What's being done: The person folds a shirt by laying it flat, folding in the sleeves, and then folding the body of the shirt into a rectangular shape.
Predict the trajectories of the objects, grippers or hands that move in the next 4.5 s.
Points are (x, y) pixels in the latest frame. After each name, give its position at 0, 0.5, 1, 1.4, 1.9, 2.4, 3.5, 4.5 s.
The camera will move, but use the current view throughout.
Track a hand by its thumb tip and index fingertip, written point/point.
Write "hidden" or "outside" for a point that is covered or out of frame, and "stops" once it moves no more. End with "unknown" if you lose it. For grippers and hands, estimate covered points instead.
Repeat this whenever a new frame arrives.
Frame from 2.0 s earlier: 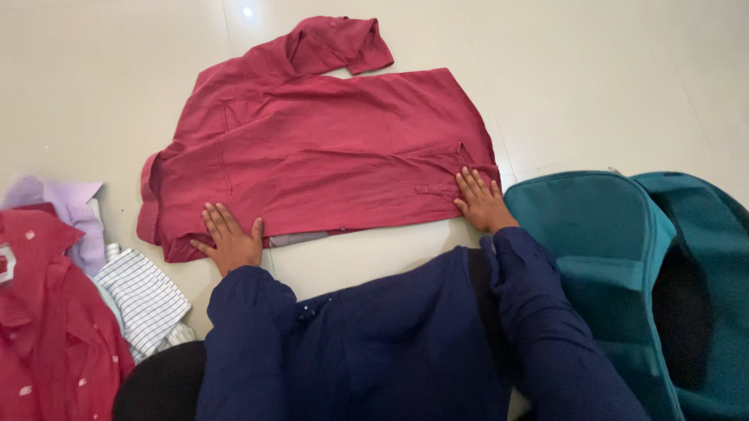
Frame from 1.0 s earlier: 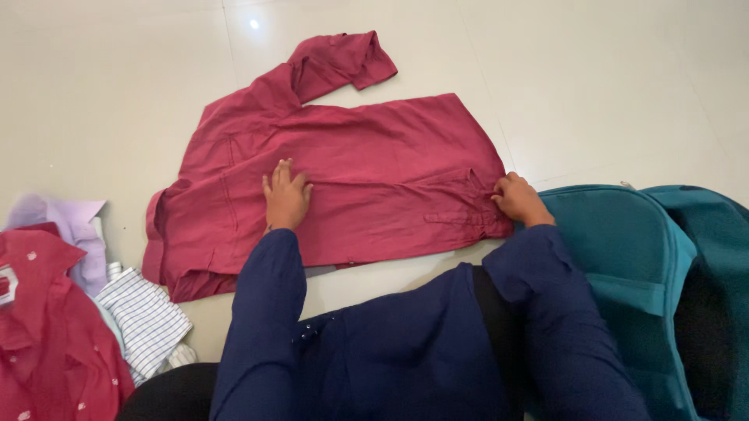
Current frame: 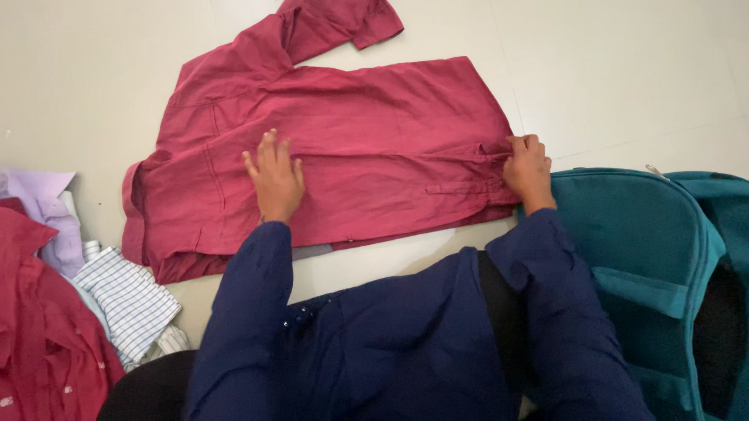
left hand: (299, 162)/(289, 142) (262, 263)/(266, 251) (265, 266)/(261, 261) (266, 244)/(261, 212) (256, 246)/(242, 205) (224, 193)/(219, 176) (202, 165)/(183, 147) (199, 106)/(181, 75)
right hand: (506, 161)/(508, 142) (477, 222)/(477, 209) (483, 221)/(480, 212) (410, 206)/(397, 186) (440, 205)/(436, 174) (463, 146)/(459, 137) (447, 118)/(460, 91) (447, 97)/(463, 80)

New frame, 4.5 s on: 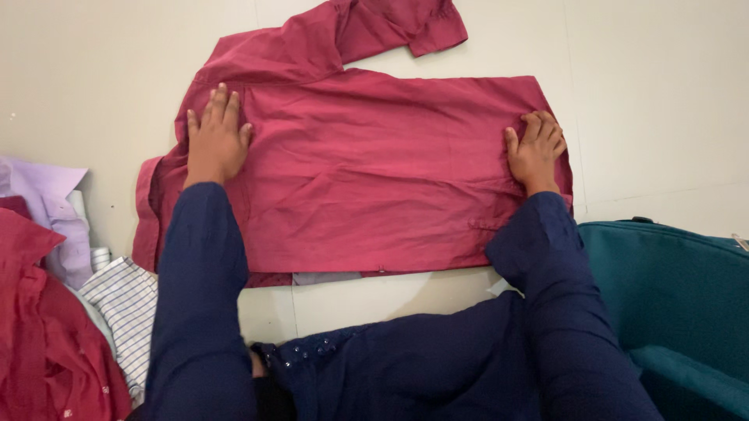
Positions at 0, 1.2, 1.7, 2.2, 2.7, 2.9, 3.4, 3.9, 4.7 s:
crimson long-sleeved shirt with branch print: (357, 175) (380, 168) (377, 169) (373, 170) (380, 171) (376, 170) (371, 167) (367, 168) (373, 166)
left hand: (248, 125)/(233, 91) (241, 215)/(218, 179) (241, 216)/(223, 177) (240, 215)/(218, 175) (241, 218)/(212, 172) stops
right hand: (507, 132)/(526, 117) (207, 96)/(200, 81) (197, 72)/(191, 69) (190, 78)/(192, 81) (201, 73)/(196, 70) (201, 89)/(183, 73) (196, 134)/(176, 104) (200, 77)/(183, 64) (193, 80)/(182, 82)

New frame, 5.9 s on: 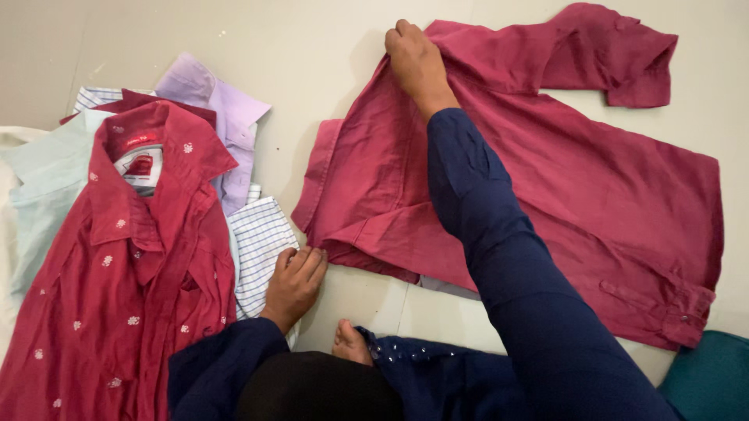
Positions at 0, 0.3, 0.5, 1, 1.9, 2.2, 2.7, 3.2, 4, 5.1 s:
crimson long-sleeved shirt with branch print: (521, 193) (517, 189) (514, 189) (509, 203) stops
left hand: (319, 274)/(324, 253) (321, 272)/(327, 250) (331, 267)/(330, 244) (330, 273)/(334, 245) (391, 133)/(385, 99) (390, 135)/(384, 99) (392, 134)/(386, 98) (391, 133)/(383, 96) (393, 133)/(387, 96) (394, 132)/(389, 95)
right hand: (395, 45)/(394, 46) (390, 44)/(384, 38) (372, 88)/(371, 71) (370, 127)/(364, 89) (419, 134)/(425, 101) (482, 128)/(499, 92) (514, 131)/(527, 103) (499, 124)/(513, 96) (612, 168)/(640, 138) (497, 152)/(502, 118)

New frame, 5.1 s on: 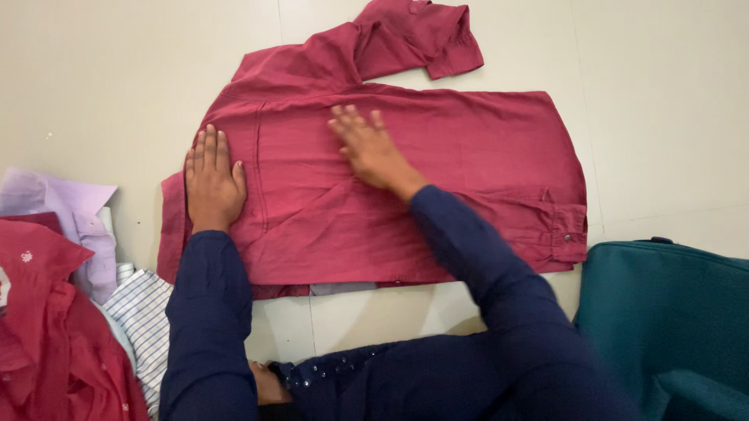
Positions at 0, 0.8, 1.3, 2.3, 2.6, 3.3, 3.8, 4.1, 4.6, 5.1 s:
crimson long-sleeved shirt with branch print: (372, 189) (372, 189) (379, 182) (387, 209) (377, 226) (377, 223) (377, 220) (375, 219) (376, 219) (375, 212)
left hand: (239, 163)/(219, 132) (239, 162)/(218, 130) (221, 101)/(216, 109) (204, 174)/(198, 171) (222, 239)/(223, 233) (244, 239)/(237, 231) (224, 238)/(222, 236) (225, 238)/(223, 237) (248, 203)/(249, 180) (231, 174)/(211, 159)
right hand: (343, 149)/(333, 119) (519, 122)/(535, 95) (550, 86)/(540, 83) (581, 166)/(579, 167) (553, 219)/(558, 216) (549, 215)/(553, 212) (552, 212)/(554, 215) (547, 214)/(550, 217) (549, 169)/(557, 162) (550, 158)/(550, 155)

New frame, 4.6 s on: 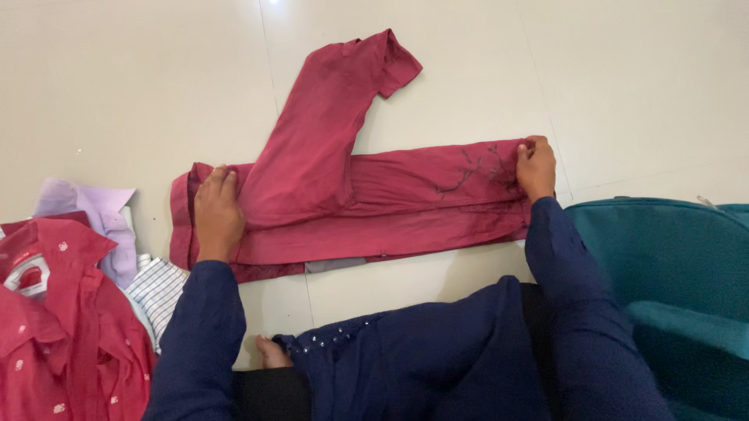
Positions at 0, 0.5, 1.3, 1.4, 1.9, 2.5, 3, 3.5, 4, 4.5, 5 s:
left hand: (232, 194)/(231, 173) (215, 168)/(195, 154) (203, 171)/(187, 151) (204, 173)/(188, 152) (209, 169)/(200, 149) (213, 175)/(192, 154) (250, 189)/(249, 179) (248, 188)/(235, 164) stops
right hand: (521, 146)/(529, 140) (521, 135)/(522, 133) (527, 136)/(525, 134) (526, 136)/(524, 134) (524, 139)/(519, 134) (515, 143)/(520, 132) (376, 174)/(370, 165) (349, 181)/(352, 154) (438, 166)/(446, 139) (484, 162)/(500, 139) (417, 101)/(419, 88)

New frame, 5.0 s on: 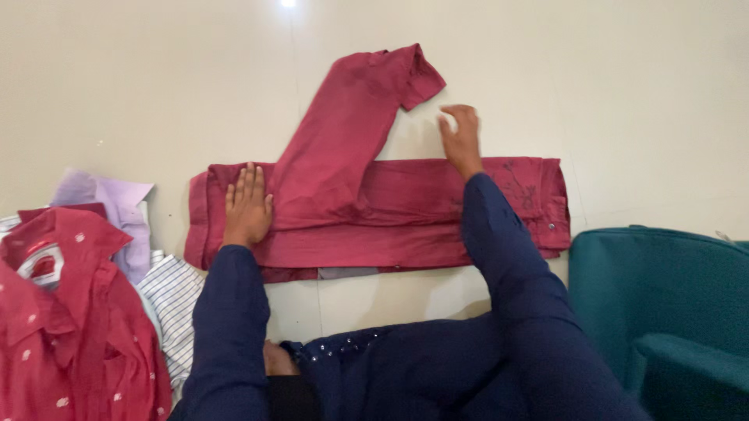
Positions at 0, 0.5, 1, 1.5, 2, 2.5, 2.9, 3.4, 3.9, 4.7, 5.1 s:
crimson long-sleeved shirt with branch print: (374, 210) (373, 212) (365, 231) (374, 223) stops
left hand: (271, 196)/(258, 168) (271, 199)/(254, 169) (261, 194)/(258, 172) (273, 197)/(261, 171) (273, 201)/(258, 171) (333, 204)/(318, 180) (293, 209)/(260, 182) (285, 209)/(253, 182) stops
right hand: (441, 119)/(444, 107) (375, 88)/(384, 78) (425, 281)/(404, 270) (488, 185)/(499, 160) (487, 183)/(500, 159) (344, 199)/(350, 173) (406, 188)/(416, 161) (492, 180)/(507, 157) (512, 180)/(530, 158) (343, 197)/(346, 166) (457, 178)/(469, 152)

